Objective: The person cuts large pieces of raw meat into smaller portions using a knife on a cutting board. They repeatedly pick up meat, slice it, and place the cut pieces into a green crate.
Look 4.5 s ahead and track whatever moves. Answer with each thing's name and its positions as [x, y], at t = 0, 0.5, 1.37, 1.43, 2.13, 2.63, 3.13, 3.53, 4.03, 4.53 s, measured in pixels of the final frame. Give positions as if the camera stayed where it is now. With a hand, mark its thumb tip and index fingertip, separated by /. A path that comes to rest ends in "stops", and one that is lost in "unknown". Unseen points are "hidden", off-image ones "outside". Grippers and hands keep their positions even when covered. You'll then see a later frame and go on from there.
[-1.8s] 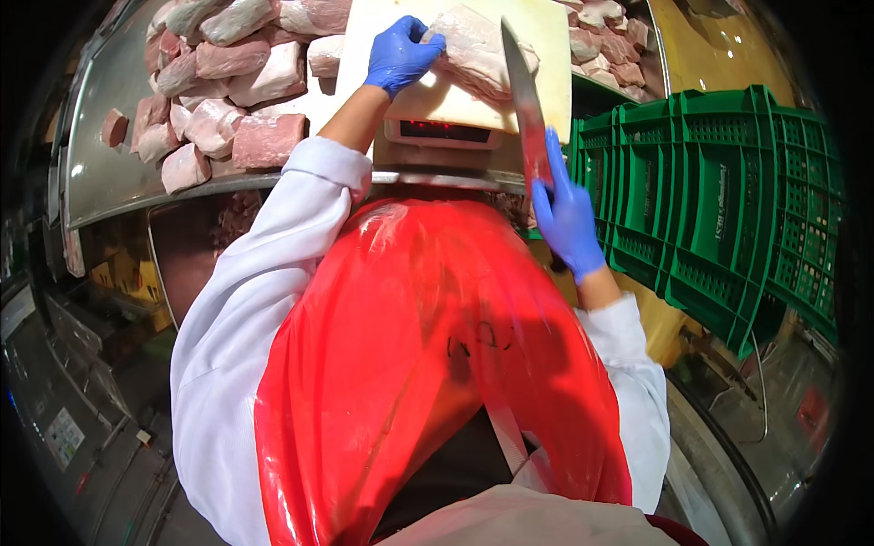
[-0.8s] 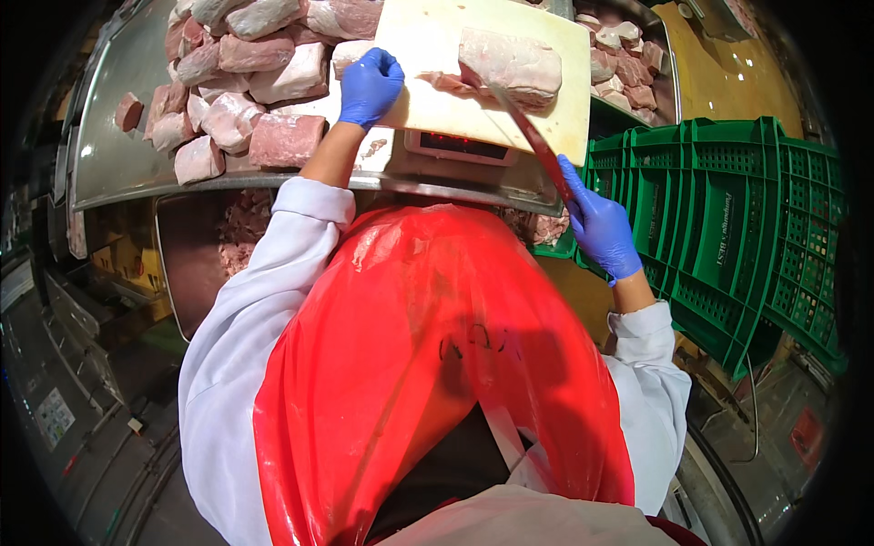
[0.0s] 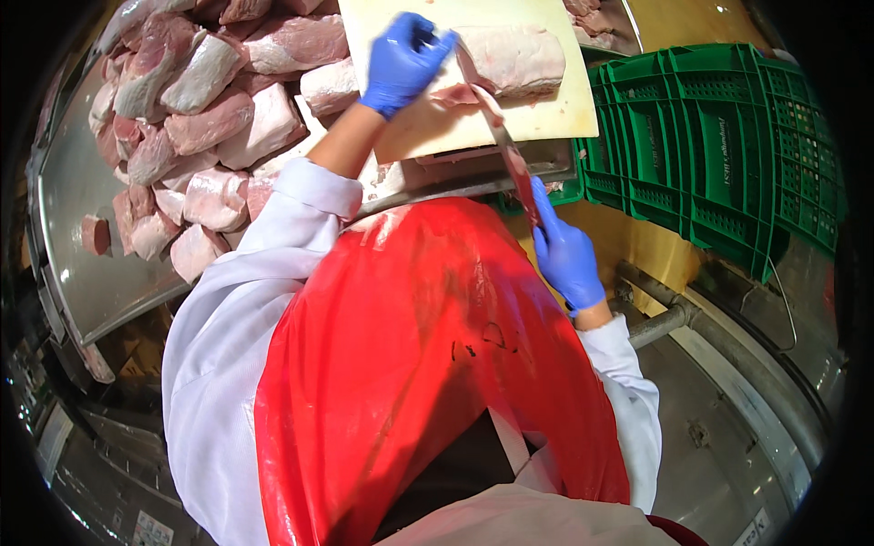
large butcher knife with black handle: [513, 161] [547, 142] [598, 186] [591, 175] [475, 25] [527, 141] [491, 31] [470, 64] [507, 132] [483, 83]
pork loin chunk with white fat cap: [511, 61] [511, 61] [511, 61] [511, 61] [511, 61] [508, 54] [534, 45] [514, 62] stops
thin pink pork slice: hidden [473, 54] [473, 54] [473, 54] [473, 54] [482, 64] [460, 46] [469, 54] [447, 54] [429, 56]
left hand: [452, 44]/[430, 37] [385, 24]/[371, 11] [553, 1]/outside [506, 22]/outside [376, 10]/outside [471, 34]/[456, 21] [460, 39]/[453, 36] [464, 37]/[455, 35] [421, 44]/[417, 40] [459, 104]/[457, 94]
right hand: [541, 227]/[543, 177] [551, 200]/[562, 147] [577, 205]/[602, 185] [568, 189]/[593, 170] [475, 75]/[494, 36] [519, 181]/[550, 118] [475, 33]/[488, 39] [453, 94]/[482, 67] [540, 205]/[524, 136] [513, 136]/[494, 85]

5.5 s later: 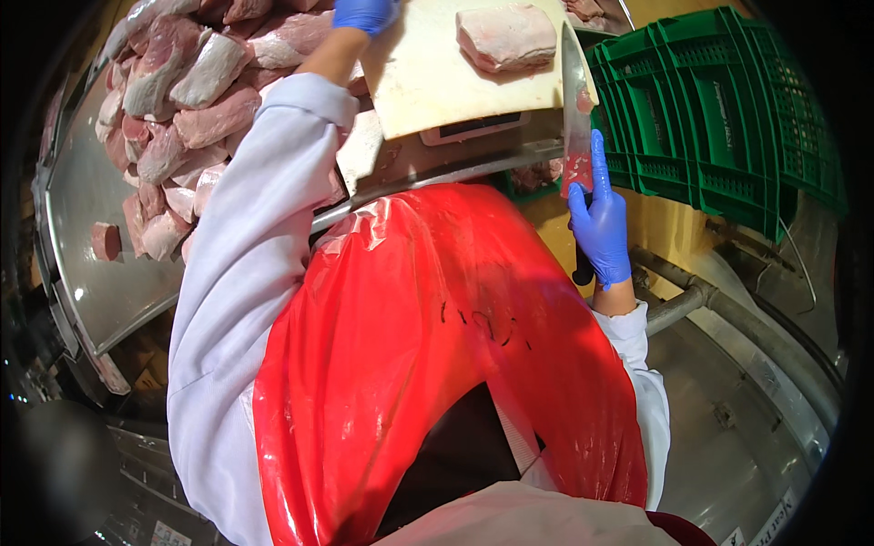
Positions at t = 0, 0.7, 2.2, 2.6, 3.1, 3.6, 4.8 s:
large butcher knife with black handle: [579, 150] [630, 126] [528, 32] [540, 82] [565, 149] [503, 110] [645, 189]
pork loin chunk with white fat cap: [507, 38] [507, 38] [513, 51] [526, 46] stops
left hand: outside [183, 279]/[191, 284] [471, 43]/[459, 26] [377, 52]/[367, 41] [502, 92]/[503, 78] [477, 78]/[471, 76] [650, 73]/[645, 52]
right hand: [577, 189]/[599, 137] [609, 157]/[624, 139] [531, 60]/[534, 36] [546, 113]/[552, 66] [569, 184]/[578, 144] [513, 153]/[520, 109] [627, 201]/[661, 188]

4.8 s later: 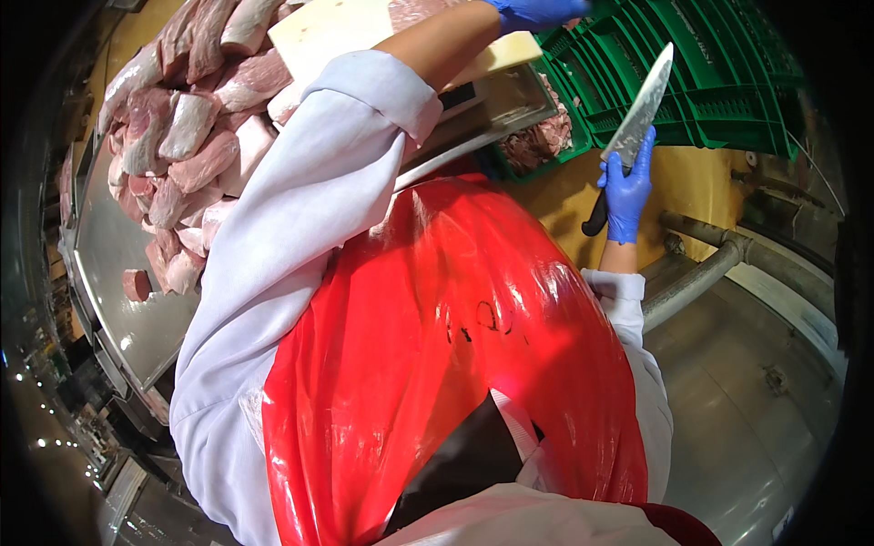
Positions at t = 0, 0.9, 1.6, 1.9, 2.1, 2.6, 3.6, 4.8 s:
large butcher knife with black handle: [628, 136] [630, 107] [544, 64] [603, 110] [597, 99] [570, 74] outside [408, 26]
rectangular pink pork loin chunk: [287, 197] [287, 197] [285, 192] [247, 136] [334, 36] [422, 28] [440, 17] [440, 17]
left hand: [577, 3]/outside [405, 62]/[377, 32] [290, 187]/[271, 165] [228, 163]/[225, 129] [318, 70]/[306, 39] [381, 70]/[354, 54] [400, 65]/[387, 63] [301, 66]/[266, 70]
right hand: [611, 154]/[647, 131] [619, 125]/[642, 97] [543, 101]/[562, 53] [586, 136]/[618, 101] [587, 132]/[618, 93] [561, 110]/[573, 78] outside [438, 46]/[413, 4]

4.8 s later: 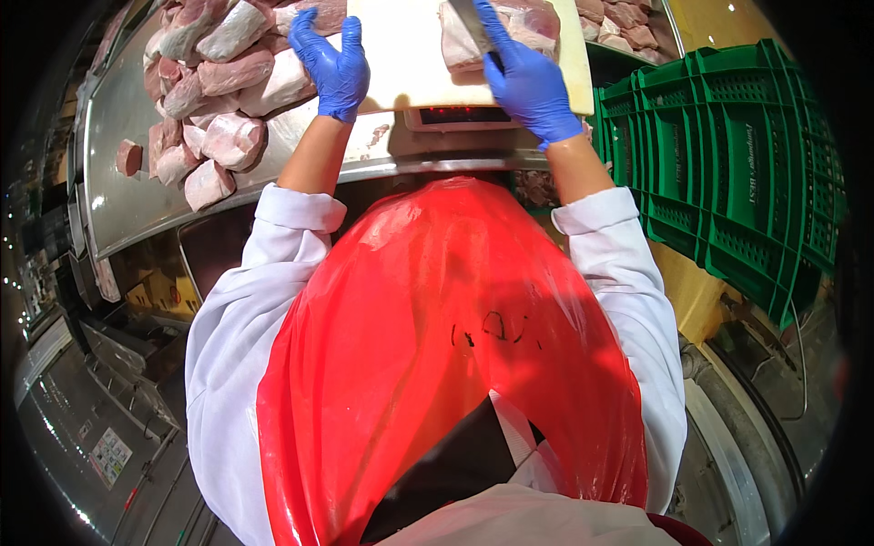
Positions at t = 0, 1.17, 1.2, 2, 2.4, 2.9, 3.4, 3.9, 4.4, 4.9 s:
large butcher knife with black handle: [474, 27] [480, 27] [474, 17] [524, 128] [502, 6] [461, 145] [502, 9] [495, 31] [477, 41] [535, 106]
rectangular pink pork loin chunk: [508, 33] [508, 33] [508, 33] [492, 33] [520, 27] [503, 35] [542, 33] [510, 40] stops
wide pink pork slice: hidden hidden hidden hidden hidden [479, 51] [481, 40] [487, 38] [461, 30] [419, 39]
left hand: [355, 22]/[321, 12] [438, 88]/[442, 74] [436, 89]/[440, 73] [465, 34]/[457, 32] [456, 36]/[452, 36] [477, 12]/[466, 15] [484, 16]/[477, 22] [478, 18]/[472, 13] [454, 10]/[451, 7] [417, 33]/[405, 20]
right hand: [493, 58]/[489, 7] [479, 62]/[499, 12] [471, 54]/[492, 4] [510, 168]/[546, 113] [487, 20]/outside [445, 173]/[495, 104] [485, 29]/[510, 7] [474, 45]/[517, 9] [488, 64]/[488, 19] [557, 152]/[532, 83]

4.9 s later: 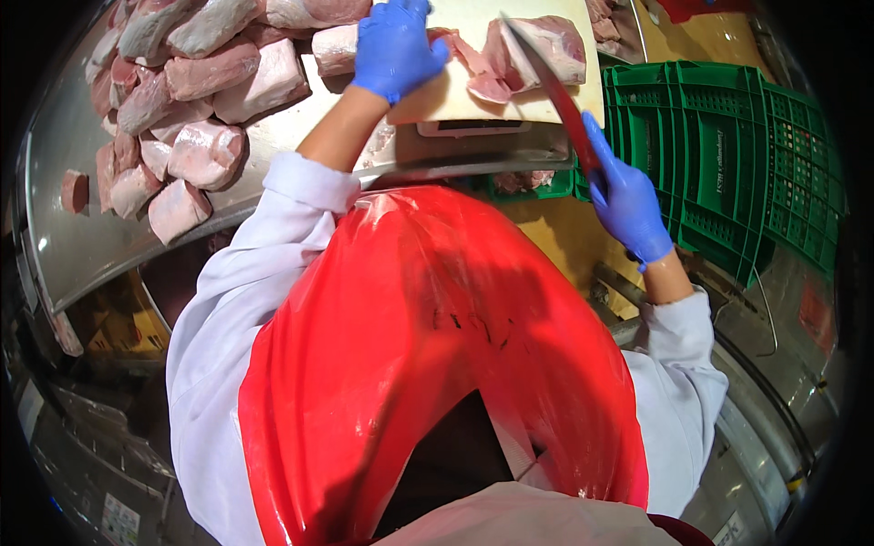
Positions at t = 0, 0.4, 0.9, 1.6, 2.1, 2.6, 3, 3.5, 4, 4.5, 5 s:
large butcher knife with black handle: [576, 130] [498, 61] [558, 149] [495, 36] [523, 127] [606, 179] [641, 204] [655, 227] [654, 203] [561, 48] [560, 46]
wide pink pork slice: [451, 45] [430, 46] [430, 35] [367, 2] [404, 29] [478, 50] [527, 25] [641, 108] hidden hidden hidden
left hand: [451, 39]/[437, 23] [486, 105]/[485, 90] [441, 40]/[433, 21] outside [437, 31]/[423, 38] [479, 55]/[469, 45] outside [683, 96]/[681, 90] [659, 78]/[651, 62] [485, 26]/[478, 22] [444, 43]/[431, 30]
right hand: [589, 169]/[581, 112] [526, 115]/[513, 65] [591, 206]/[580, 159] [506, 99]/[506, 42] [545, 195]/[538, 136] [604, 219]/[627, 172] [625, 223]/[662, 199] [640, 239]/[673, 224] [641, 212]/[673, 197] [558, 52]/[558, 45] [555, 50]/[558, 32]

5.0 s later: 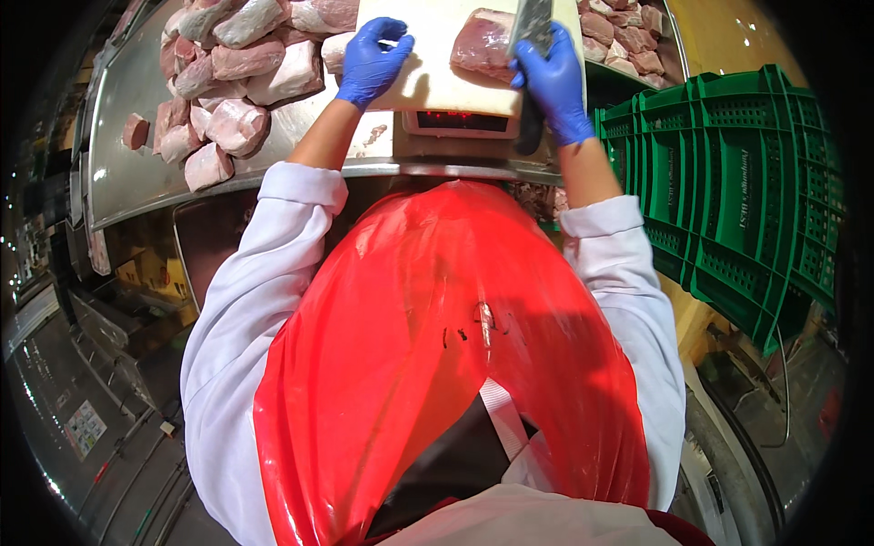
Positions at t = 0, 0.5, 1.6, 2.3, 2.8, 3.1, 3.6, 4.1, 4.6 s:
large butcher knife with black handle: [530, 38] [539, 54] [480, 56] [498, 45] [472, 144] [492, 67] [493, 97] [461, 87] [528, 41]
rectangular pink pork loin chunk: [488, 45] [496, 46] [526, 52] [526, 52] [526, 52] [526, 52] [526, 52] [526, 52] [517, 50]
small reddish meat trimming: hidden hidden hidden [442, 54] [442, 54] [466, 61] [457, 60] [465, 62] [465, 62]
left hand: [418, 41]/[411, 31] [458, 56]/[453, 32] [464, 61]/[463, 57] [421, 40]/[416, 30] [476, 26]/[462, 22] [474, 50]/[465, 50] [444, 43]/[440, 37] [447, 11]/[442, 5] [497, 33]/[498, 27]
right hand: [521, 41]/[531, 26] [529, 67]/[551, 42] [499, 103]/[500, 50] [495, 81]/[523, 30] [467, 205]/[495, 152] [479, 108]/[509, 60] [481, 117]/[517, 69] [455, 105]/[493, 67] [508, 48]/[559, 28]

